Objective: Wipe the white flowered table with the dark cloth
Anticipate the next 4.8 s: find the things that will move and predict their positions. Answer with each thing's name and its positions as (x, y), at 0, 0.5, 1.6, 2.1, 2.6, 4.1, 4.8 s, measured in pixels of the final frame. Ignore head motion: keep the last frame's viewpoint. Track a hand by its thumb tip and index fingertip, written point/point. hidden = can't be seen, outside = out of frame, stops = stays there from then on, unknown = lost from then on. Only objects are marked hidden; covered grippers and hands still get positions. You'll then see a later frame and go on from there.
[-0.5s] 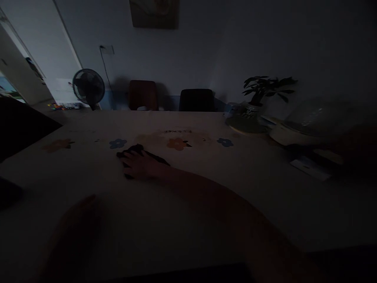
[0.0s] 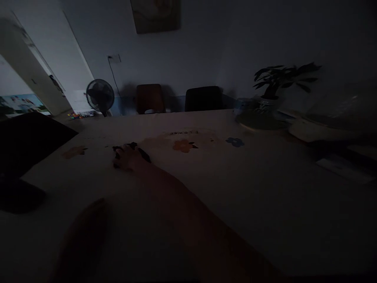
dark cloth: (132, 153) (153, 162) (171, 179) (110, 195) (187, 171) (116, 162) (145, 172)
right hand: (113, 160)/(116, 153) (146, 175)/(144, 166) (148, 204)/(149, 180) (93, 235)/(88, 215) (195, 162)/(181, 164) (234, 167)/(227, 172) (229, 178)/(224, 186)

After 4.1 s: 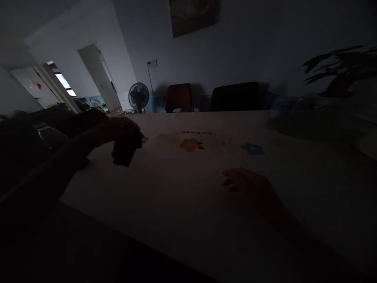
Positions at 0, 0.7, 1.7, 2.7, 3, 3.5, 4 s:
dark cloth: (127, 148) (152, 162) (249, 160) (139, 152) (166, 178) (234, 190) (142, 157)
left hand: (139, 136)/(141, 136) (159, 166)/(164, 157) (261, 180)/(270, 169) (140, 154)/(144, 152) (163, 185)/(169, 173) (262, 229)/(266, 207) (144, 160)/(147, 153)
right hand: (227, 171)/(223, 176) (218, 181)/(215, 189) (248, 172)/(240, 171) (237, 176)/(232, 177) (232, 178)/(228, 178) (247, 173)/(241, 172) (246, 172)/(241, 172)

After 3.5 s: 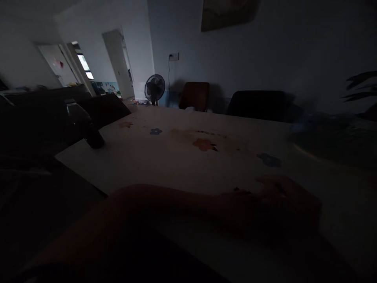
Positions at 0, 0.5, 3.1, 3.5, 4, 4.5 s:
dark cloth: (245, 197) (154, 148) (137, 150) (142, 134) (199, 142) (270, 160)
left hand: (270, 240)/(276, 220) (156, 151)/(159, 145) (140, 157)/(143, 149) (149, 134)/(149, 134) (206, 147)/(205, 145) (292, 172)/(288, 169)

